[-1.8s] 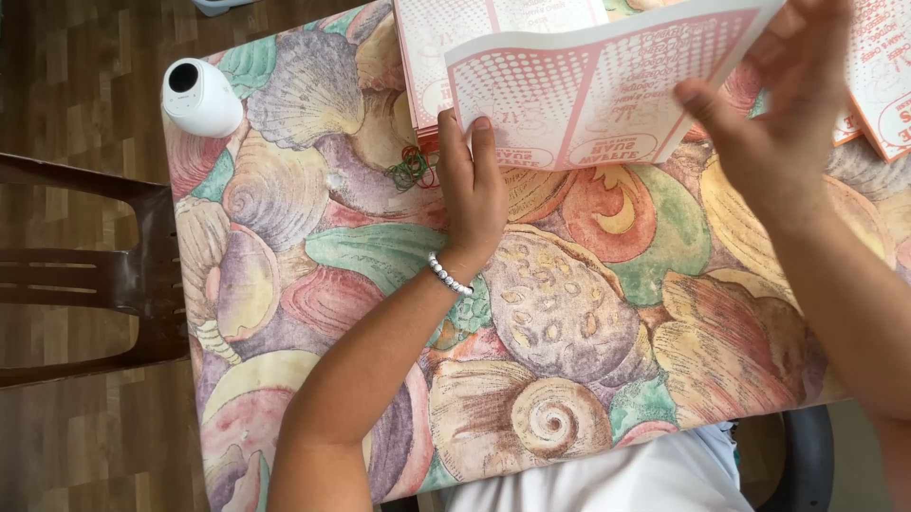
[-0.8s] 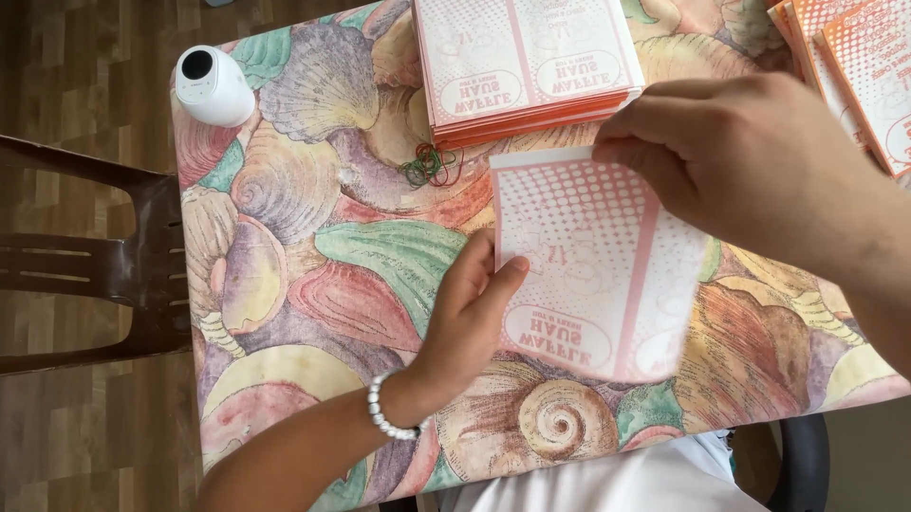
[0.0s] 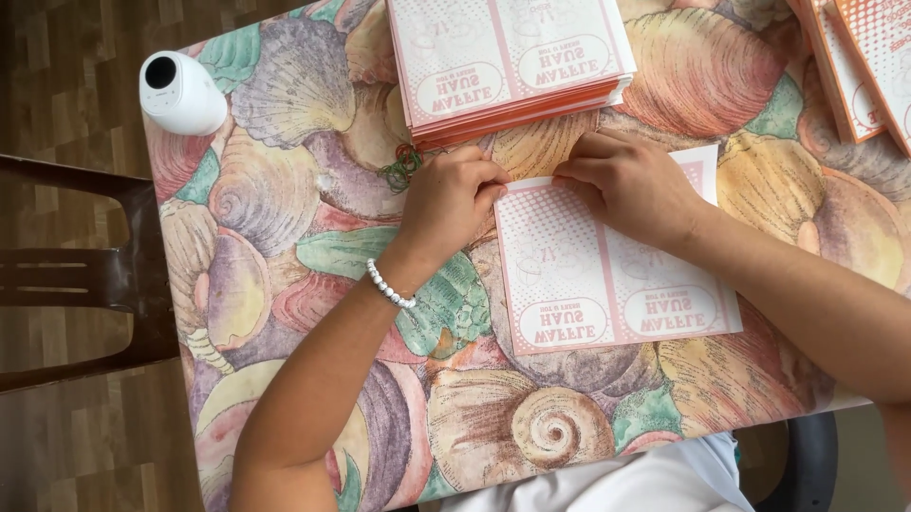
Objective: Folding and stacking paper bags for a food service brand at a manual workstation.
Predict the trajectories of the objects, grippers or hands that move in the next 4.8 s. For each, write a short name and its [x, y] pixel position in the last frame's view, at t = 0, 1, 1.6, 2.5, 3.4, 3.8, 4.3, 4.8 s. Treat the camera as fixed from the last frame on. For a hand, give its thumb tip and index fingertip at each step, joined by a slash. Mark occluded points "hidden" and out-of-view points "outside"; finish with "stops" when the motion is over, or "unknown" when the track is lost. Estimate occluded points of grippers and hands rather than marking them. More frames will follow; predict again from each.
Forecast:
left hand: [504, 189]/[508, 184] [515, 189]/[518, 186] [517, 185]/[500, 207] [497, 188]/[489, 201] [518, 226]/[547, 183] [536, 214]/[567, 186] [553, 211]/[566, 204] [579, 218]/[597, 180]
right hand: [562, 176]/[561, 176] [594, 193]/[564, 182] [582, 195]/[573, 191] [590, 196]/[537, 185] [606, 192]/[617, 189] [624, 192]/[600, 183] [670, 180]/[649, 182] [700, 181]/[673, 178]

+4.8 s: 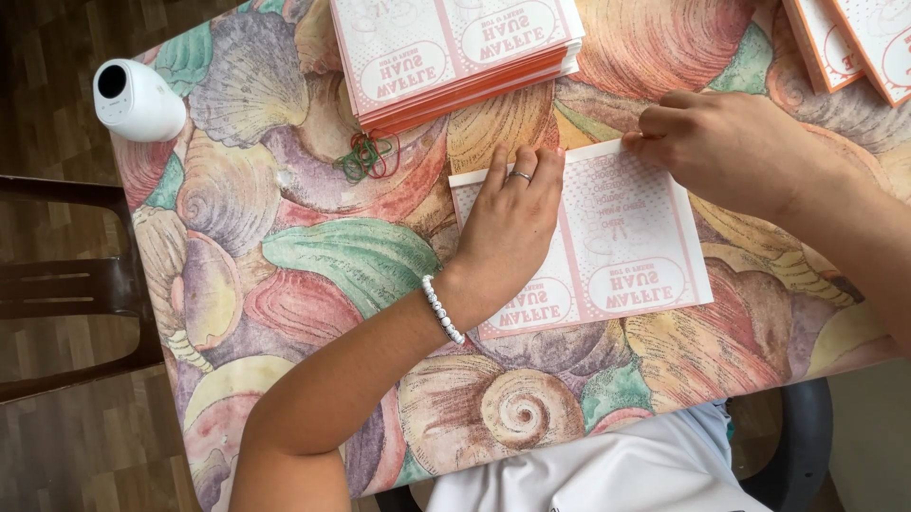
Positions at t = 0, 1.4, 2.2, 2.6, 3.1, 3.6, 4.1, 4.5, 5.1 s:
orange and white Waffle Haus paper bag: [572, 239] [567, 239] [577, 234] [619, 201] [619, 148] [570, 201] [558, 260] stops
left hand: [537, 195]/[554, 154] [477, 200]/[499, 165] [583, 193]/[580, 141] [595, 165]/[581, 160] [521, 170]/[525, 149] [526, 195]/[530, 188] [461, 221]/[445, 203] [466, 232]/[457, 184] [466, 233]/[452, 174]
right hand: [664, 147]/[637, 146] [564, 171]/[559, 169] [693, 121]/[658, 113] [781, 56]/[758, 44] [654, 59]/outside [452, 90]/[465, 103] [474, 163]/[470, 153] [467, 166]/[462, 154] [479, 180]/[479, 180]

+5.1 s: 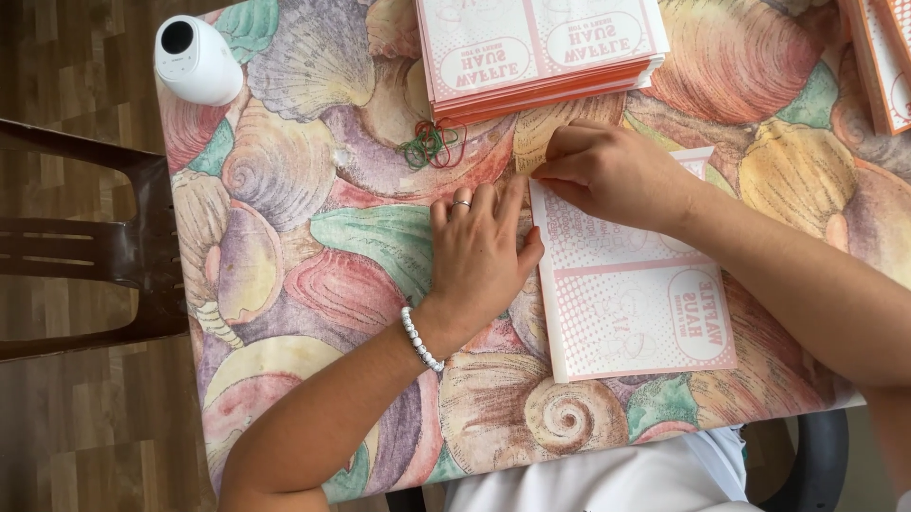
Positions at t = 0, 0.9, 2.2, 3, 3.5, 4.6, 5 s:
left hand: [531, 235]/[529, 174] [533, 233]/[530, 183] [541, 232]/[567, 161] [549, 212]/[586, 172] [565, 214]/[592, 168] [580, 201]/[623, 169] [584, 206]/[623, 171]
right hand: [551, 183]/[550, 184] [562, 191]/[573, 193] [603, 188]/[596, 186] [674, 183]/[659, 182] [684, 178]/[690, 188] [694, 181]/[649, 166] [696, 181]/[662, 174]

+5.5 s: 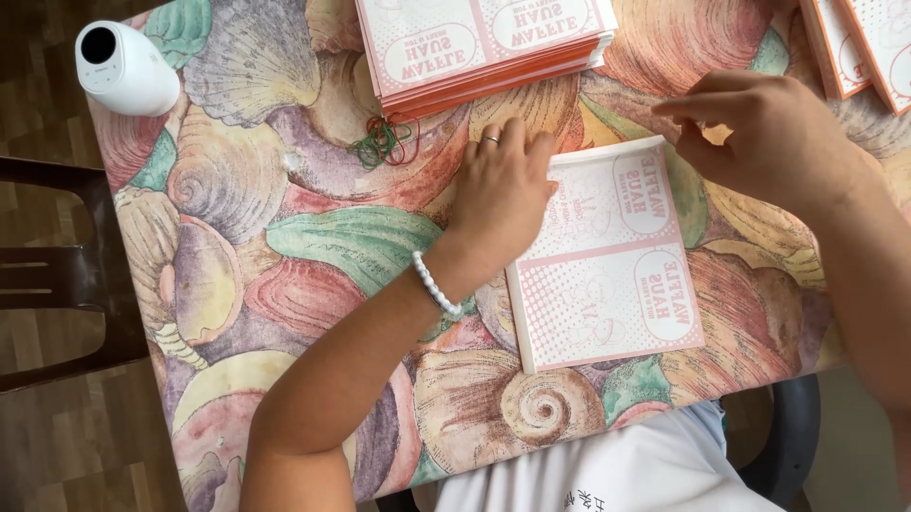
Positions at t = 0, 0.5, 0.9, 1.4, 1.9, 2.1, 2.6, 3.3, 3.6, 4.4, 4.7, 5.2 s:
orange and white Waffle Haus paper bag: [598, 252] [626, 164] [666, 132] [673, 154] [644, 168] [614, 171] [648, 183] [656, 203] [659, 199] [656, 208] [648, 214] [608, 243]
left hand: [545, 182]/[547, 155] [568, 135]/[517, 77] [564, 156]/[574, 133] [549, 155]/[556, 136] [538, 129]/[538, 105] [545, 128]/[550, 82] [608, 208]/[583, 117] [596, 197]/[593, 158] [600, 204]/[592, 156] [594, 195]/[587, 172] [590, 189]/[586, 173] [594, 221]/[589, 201]
right hand: [681, 121]/[661, 113] [672, 167]/[667, 137] [695, 139]/[701, 104] [699, 150]/[701, 127] [731, 153]/[711, 142] [732, 235]/[711, 96] [634, 194]/[652, 130] [649, 209]/[670, 136] [648, 199]/[669, 141] [646, 216]/[657, 157] [646, 221]/[674, 125] [661, 276]/[670, 238]

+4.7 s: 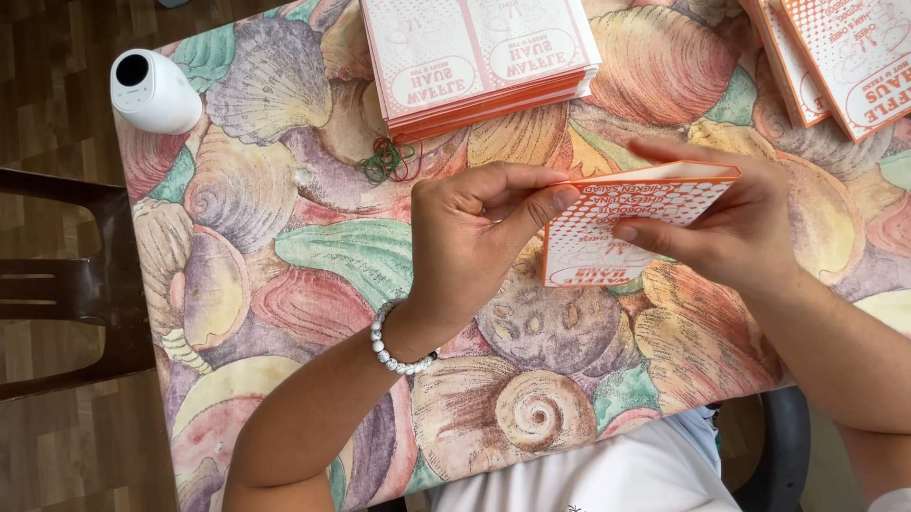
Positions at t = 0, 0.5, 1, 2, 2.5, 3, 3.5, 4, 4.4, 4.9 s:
orange and white Waffle Haus paper bag: [623, 220] [586, 242] [567, 265] [633, 275] [574, 183] [573, 182] [610, 201] stops
left hand: [569, 194]/[566, 180] [572, 219]/[567, 201] [555, 212]/[547, 203] [574, 211]/[567, 201] [525, 173]/[514, 166] [520, 182]/[515, 174] [543, 226]/[546, 200] [544, 244]/[549, 188] [547, 249]/[548, 181] [548, 250]/[553, 182]
right hand: [625, 229]/[647, 144] [635, 274]/[643, 241] [656, 299]/[657, 249] [685, 165]/[697, 144] [509, 229]/[544, 222] [537, 213]/[548, 219] [572, 263]/[568, 261] [595, 256]/[587, 250] [656, 253]/[634, 240] [663, 256]/[651, 237]

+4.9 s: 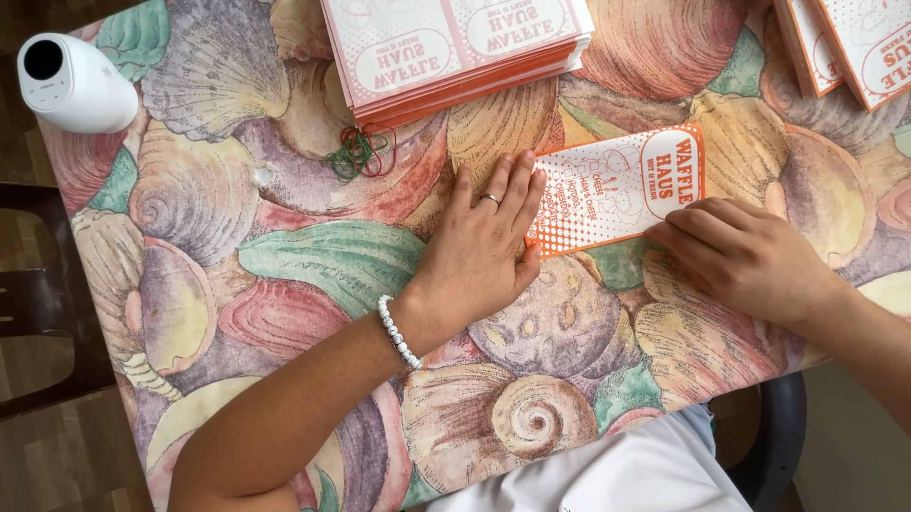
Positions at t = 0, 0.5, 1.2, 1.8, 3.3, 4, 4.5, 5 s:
right hand: [667, 248]/[654, 228] [676, 242]/[675, 233] [647, 208]/[631, 177] [701, 121]/[701, 145] [766, 122]/[722, 83] outside outside unknown

